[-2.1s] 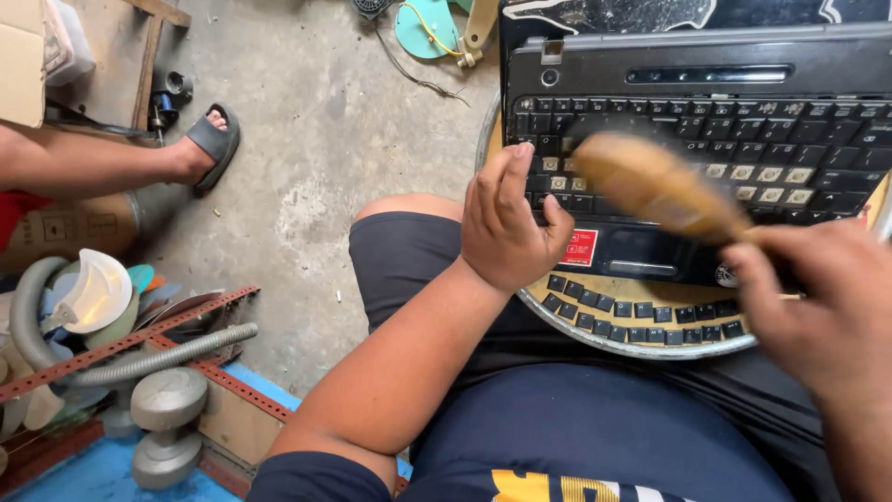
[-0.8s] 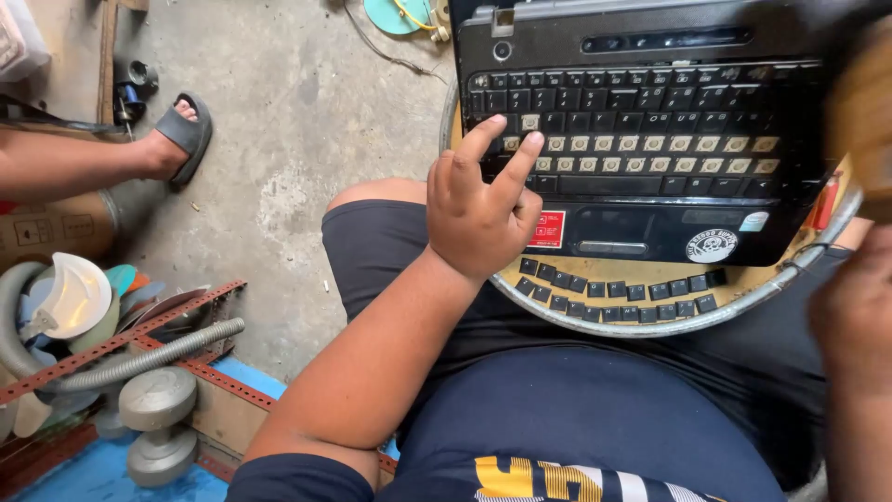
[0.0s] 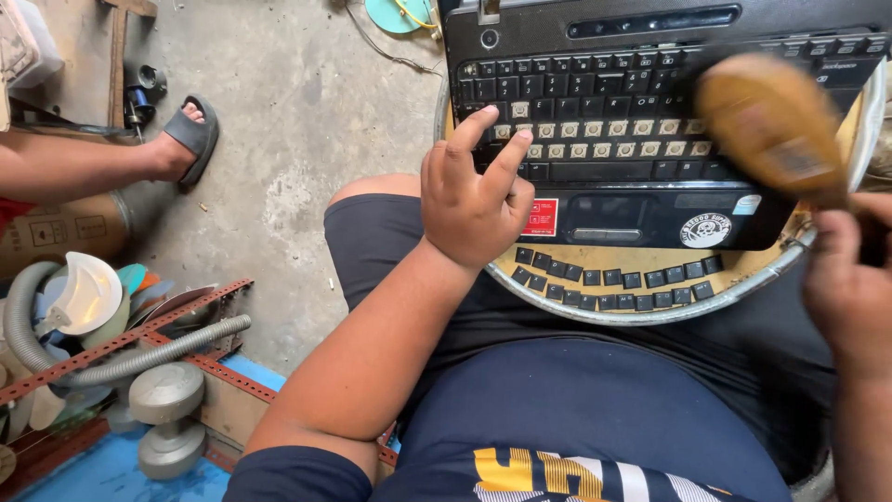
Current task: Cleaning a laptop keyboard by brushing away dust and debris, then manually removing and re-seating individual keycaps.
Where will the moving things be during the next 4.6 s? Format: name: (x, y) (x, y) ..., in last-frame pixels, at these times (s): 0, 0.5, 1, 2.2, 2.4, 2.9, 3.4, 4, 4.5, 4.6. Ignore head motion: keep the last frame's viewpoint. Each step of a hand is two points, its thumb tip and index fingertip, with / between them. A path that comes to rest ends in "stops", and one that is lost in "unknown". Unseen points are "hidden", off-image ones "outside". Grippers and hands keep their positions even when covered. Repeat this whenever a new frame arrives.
wooden brush with black bristles: (780, 137) (880, 102) (838, 136) (838, 161) stops
left hand: (506, 169)/(523, 129) (602, 188)/(627, 146) (616, 177)/(624, 127) (617, 169)/(617, 130) (614, 167)/(615, 131) (608, 176)/(596, 133) (612, 172)/(590, 132) (618, 174)/(589, 119) (614, 176)/(595, 113) (614, 175)/(596, 111)
right hand: (830, 225)/(830, 210) (874, 178)/(871, 160) (840, 174)/(873, 136) (655, 132)/(665, 136) (652, 135)/(663, 140) (655, 137)/(664, 142) (635, 137)/(633, 126) (715, 93)/(712, 93) (869, 139)/(832, 123) (788, 158)/(791, 125)

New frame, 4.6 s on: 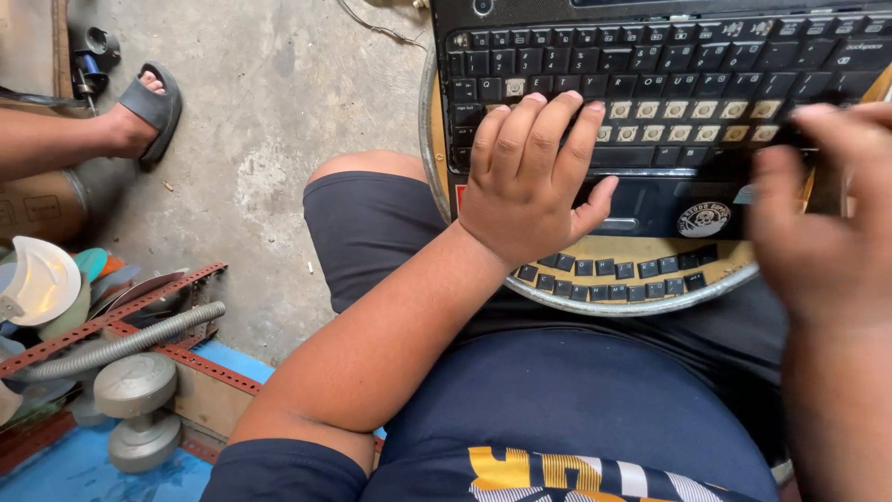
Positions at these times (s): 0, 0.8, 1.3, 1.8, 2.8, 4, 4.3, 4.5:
wooden brush with black bristles: (871, 92) (871, 92) (855, 144) (890, 89) (609, 148) (860, 107) (830, 178) (860, 158)
left hand: (610, 167)/(595, 101) (611, 168)/(618, 125) (613, 179)/(618, 130) (609, 183)/(606, 132) (593, 224)/(530, 147) (594, 166)/(592, 114) stops
right hand: (784, 154)/(788, 120) (633, 181)/(654, 133) (879, 143)/outside (889, 146)/outside (657, 189)/(667, 118) (864, 169)/outside (840, 221)/outside (881, 214)/outside

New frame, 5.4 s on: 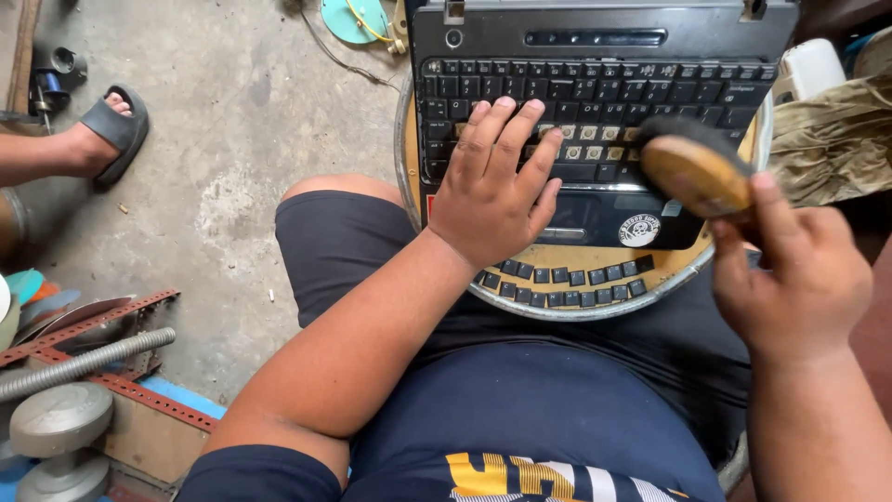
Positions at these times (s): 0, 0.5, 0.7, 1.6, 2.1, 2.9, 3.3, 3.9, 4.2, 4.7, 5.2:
wooden brush with black bristles: (700, 179) (854, 142) (724, 183) (741, 164) (740, 159) (833, 132) (691, 255) (652, 291) (628, 270) (651, 266) (664, 276)
small black keycap: hidden hidden hidden hidden hidden hidden (602, 186) (584, 216) (565, 211) (583, 214) (583, 243)
left hand: (556, 172)/(558, 126) (555, 173)/(557, 127) (556, 173)/(557, 127) (556, 171)/(560, 127) (486, 254)/(482, 251) (498, 261)/(496, 256) (589, 199)/(583, 180) (563, 219)/(562, 192) (565, 217)/(570, 196) (578, 230)/(582, 208) (573, 262)/(580, 243)
right hand: (755, 211)/(795, 156) (827, 197)/(858, 159) (779, 212)/(822, 161) (746, 185)/(763, 129) (731, 194)/(766, 143) (793, 207)/(813, 175) (688, 310)/(706, 251) (637, 256)/(663, 219) (615, 288)/(645, 245) (635, 302)/(666, 258) (647, 326)/(666, 280)

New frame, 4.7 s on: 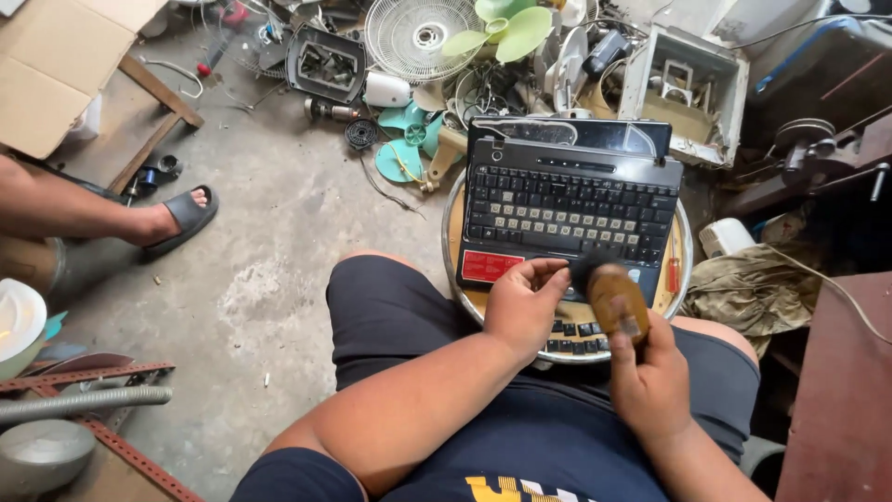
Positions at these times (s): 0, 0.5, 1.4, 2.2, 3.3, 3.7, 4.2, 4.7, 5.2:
wooden brush with black bristles: (616, 304) (624, 303) (615, 314) (613, 321) (643, 323) (687, 330) (659, 318) (638, 316) (628, 301)
small black keycap: (571, 269) (573, 276) hidden hidden hidden hidden (595, 293) (578, 296) (579, 299)
left hand: (569, 277)/(570, 267) (568, 287)/(571, 279) (583, 297)/(582, 292) (581, 296)/(580, 286) (608, 308)/(617, 309) (600, 313)/(606, 317) (581, 308)/(585, 295) (568, 306)/(573, 295) (571, 308)/(574, 299)
right hand: (608, 325)/(625, 304) (617, 336)/(626, 310) (601, 334)/(622, 299) (612, 333)/(622, 307) (666, 315)/(642, 339) (686, 342)/(664, 317) (658, 345)/(654, 305) (629, 341)/(636, 307) (629, 332)/(629, 291)

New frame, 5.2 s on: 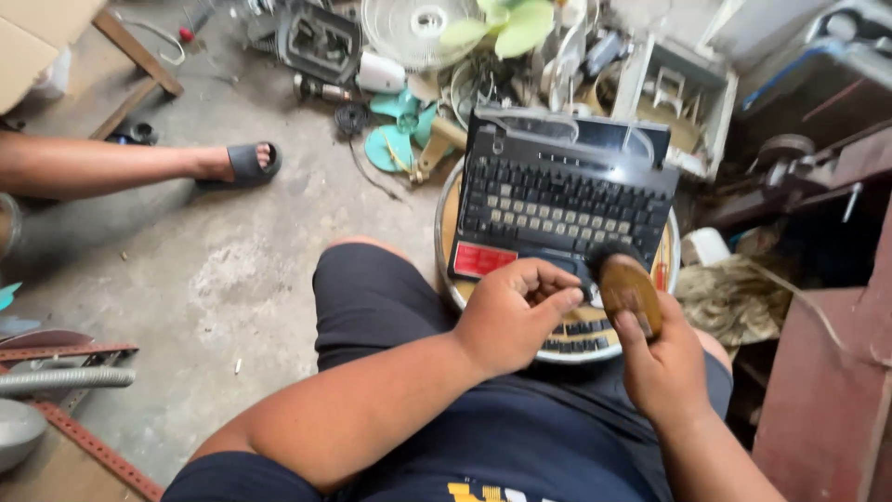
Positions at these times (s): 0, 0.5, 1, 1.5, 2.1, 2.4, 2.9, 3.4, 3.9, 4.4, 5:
wooden brush with black bristles: (629, 297) (635, 293) (616, 328) (641, 330) (634, 307) (635, 305) (629, 300) (621, 335) (623, 309) (633, 321) (646, 310)
small black keycap: (583, 290) (585, 294) (587, 298) (589, 302) (592, 301) (594, 301) (597, 299) (594, 294) (591, 290) (589, 286) (601, 276)
left hand: (574, 299)/(577, 290) (579, 302)/(588, 289) (590, 308)/(593, 292) (576, 309)/(583, 295) (571, 302)/(567, 261) (577, 308)/(565, 281) (585, 312)/(593, 271) (586, 317)/(594, 297) (585, 298)/(589, 284) (582, 298)/(588, 287) (586, 298)/(596, 281)
right hand: (628, 328)/(630, 288) (623, 326)/(632, 289) (622, 349)/(629, 308) (627, 351)/(634, 307) (617, 333)/(627, 301) (624, 334)/(636, 295) (622, 328)/(630, 290) (619, 352)/(628, 312) (622, 331)/(624, 295) (626, 340)/(632, 304) (632, 332)/(644, 296)

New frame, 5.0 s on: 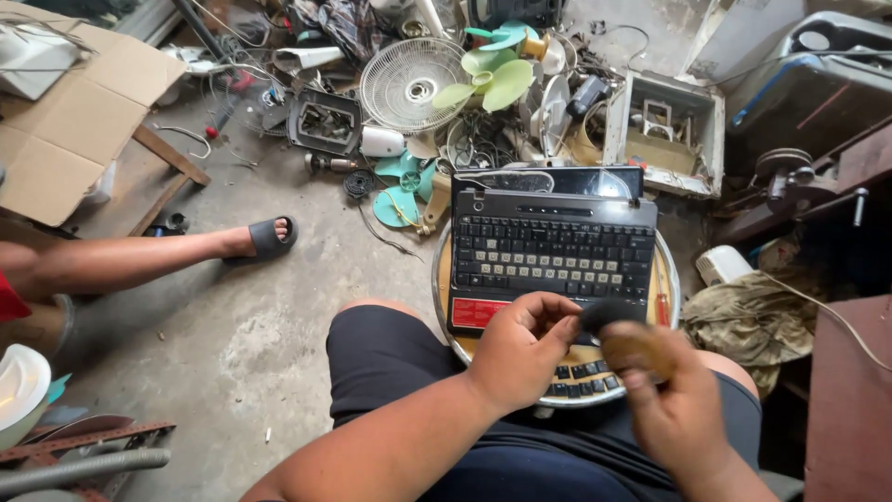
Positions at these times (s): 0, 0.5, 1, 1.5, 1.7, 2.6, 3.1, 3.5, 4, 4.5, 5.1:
wooden brush with black bristles: (634, 349) (658, 328) (618, 333) (643, 352) (634, 325) (646, 333) (653, 380) (670, 408) (658, 401) (662, 371) (647, 358)
small black keycap: (580, 318) (581, 337) (574, 325) (569, 332) (584, 355) (554, 354) hidden hidden hidden (549, 388) (564, 371)
left hand: (568, 342)/(576, 324) (569, 344)/(575, 333) (569, 337)/(574, 326) (562, 343)/(568, 330) (569, 360)/(575, 347) (544, 369)/(537, 340) (537, 371)/(538, 364) (534, 385)/(526, 393) (532, 407)/(545, 401) (535, 401)/(538, 395) (546, 381)/(557, 367)
right hand: (621, 373)/(631, 333) (638, 349)/(641, 312) (615, 350)/(620, 322) (632, 375)/(640, 332) (636, 359)/(640, 319) (637, 356)/(639, 321) (673, 405)/(624, 369) (656, 423)/(647, 378) (645, 420)/(638, 407) (663, 398)/(653, 387) (642, 393)/(648, 361)

